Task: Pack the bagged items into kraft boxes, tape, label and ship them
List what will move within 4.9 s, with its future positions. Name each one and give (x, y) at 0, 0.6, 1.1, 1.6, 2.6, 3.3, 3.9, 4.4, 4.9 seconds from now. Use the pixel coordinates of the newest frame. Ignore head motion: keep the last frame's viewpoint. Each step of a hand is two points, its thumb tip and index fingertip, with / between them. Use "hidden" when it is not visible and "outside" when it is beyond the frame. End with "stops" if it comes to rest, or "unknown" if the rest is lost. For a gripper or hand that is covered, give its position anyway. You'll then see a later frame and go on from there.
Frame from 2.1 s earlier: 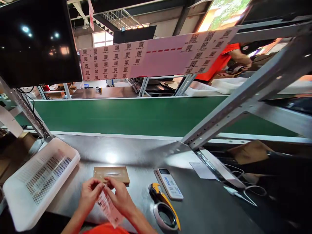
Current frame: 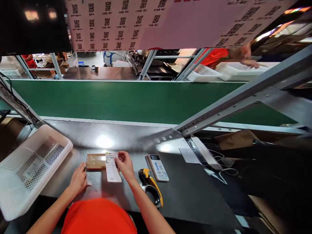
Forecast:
white shipping label: (113, 168) (104, 165) (105, 166) (110, 164) (109, 168) (110, 165) (110, 166) stops
white label backing strip: (89, 184) (96, 173) (96, 173) (96, 173) (96, 173) (96, 173) (96, 173) hidden hidden
right hand: (116, 157)/(118, 155) (109, 158)/(107, 152) (109, 158)/(106, 152) (112, 156)/(110, 154) (114, 163)/(112, 163) (114, 156)/(114, 155) (114, 157)/(113, 155) (114, 159)/(112, 161) (113, 159)/(112, 158)

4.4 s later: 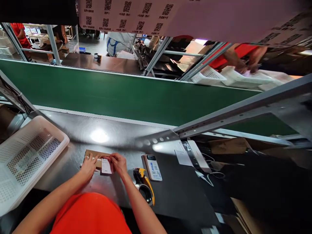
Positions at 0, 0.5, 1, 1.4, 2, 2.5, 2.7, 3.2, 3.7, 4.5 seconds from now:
taped kraft box: (100, 161) (100, 161) (101, 164) (101, 164) (101, 165) (102, 165) (103, 165) (104, 165) (104, 166) (106, 167)
white shipping label: (107, 165) (107, 164) (106, 167) (107, 169) (106, 169) (108, 171) (109, 171) (111, 172) (114, 172) (120, 176)
right hand: (111, 156)/(109, 157) (109, 156)/(108, 154) (104, 155)/(103, 156) (107, 159)/(106, 160) (108, 162)/(107, 163) (112, 166)/(111, 167) (113, 168)/(112, 169) (117, 171)/(114, 172) (121, 174)/(118, 176) (129, 180)/(125, 182)

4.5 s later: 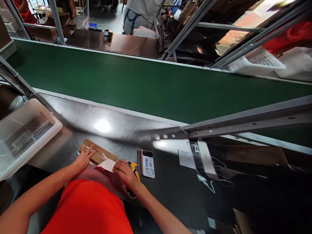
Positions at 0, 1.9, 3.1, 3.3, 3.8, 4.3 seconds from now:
white shipping label: (107, 165) (96, 159) stops
left hand: (87, 160)/(92, 160) (91, 161)/(88, 164) (90, 167)/(88, 167) (82, 161)/(85, 158) (82, 153)/(90, 147) (82, 153)/(90, 148)
right hand: (116, 170)/(112, 171) (102, 148)/(101, 141) (104, 148)/(102, 146) (99, 150)/(97, 146) (102, 157)/(105, 148) (94, 160)/(99, 148)

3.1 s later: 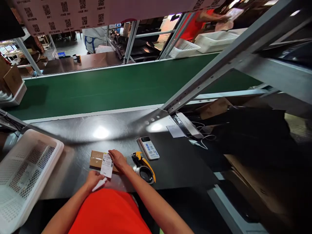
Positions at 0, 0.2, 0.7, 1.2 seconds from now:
left hand: (104, 178)/(102, 178) (94, 174)/(96, 170) (92, 166)/(97, 158) (92, 166)/(97, 159)
right hand: (110, 153)/(107, 152) (106, 156)/(103, 154) (112, 162)/(110, 153) (105, 168)/(106, 155)

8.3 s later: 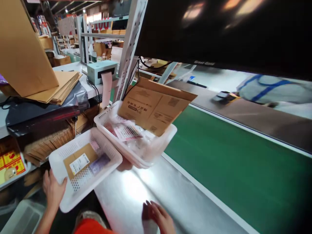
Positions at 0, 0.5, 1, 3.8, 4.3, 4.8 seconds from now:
small plain kraft box: (80, 161) (82, 161) (77, 156) outside outside outside
left hand: (65, 175)/(59, 169) (77, 168)/(75, 152) (65, 159)/(72, 152) unknown

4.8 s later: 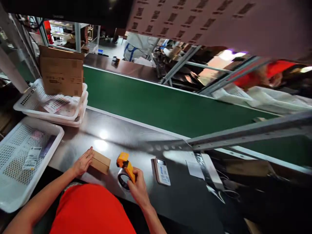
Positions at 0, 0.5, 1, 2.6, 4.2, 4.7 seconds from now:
yellow tape dispenser: (126, 171) (98, 165) (95, 163) (94, 163) (143, 168) hidden
small plain kraft box: (99, 162) (94, 163) (94, 166) (96, 167) hidden (103, 160)
left hand: (91, 160)/(95, 153) (88, 155)/(92, 158) (88, 154)/(90, 158) (89, 168)/(95, 154) unknown
right hand: (128, 179)/(130, 172) (113, 173)/(108, 166) (109, 174)/(101, 163) (110, 173)/(103, 162) (145, 169)/(141, 166) (112, 162)/(111, 161)

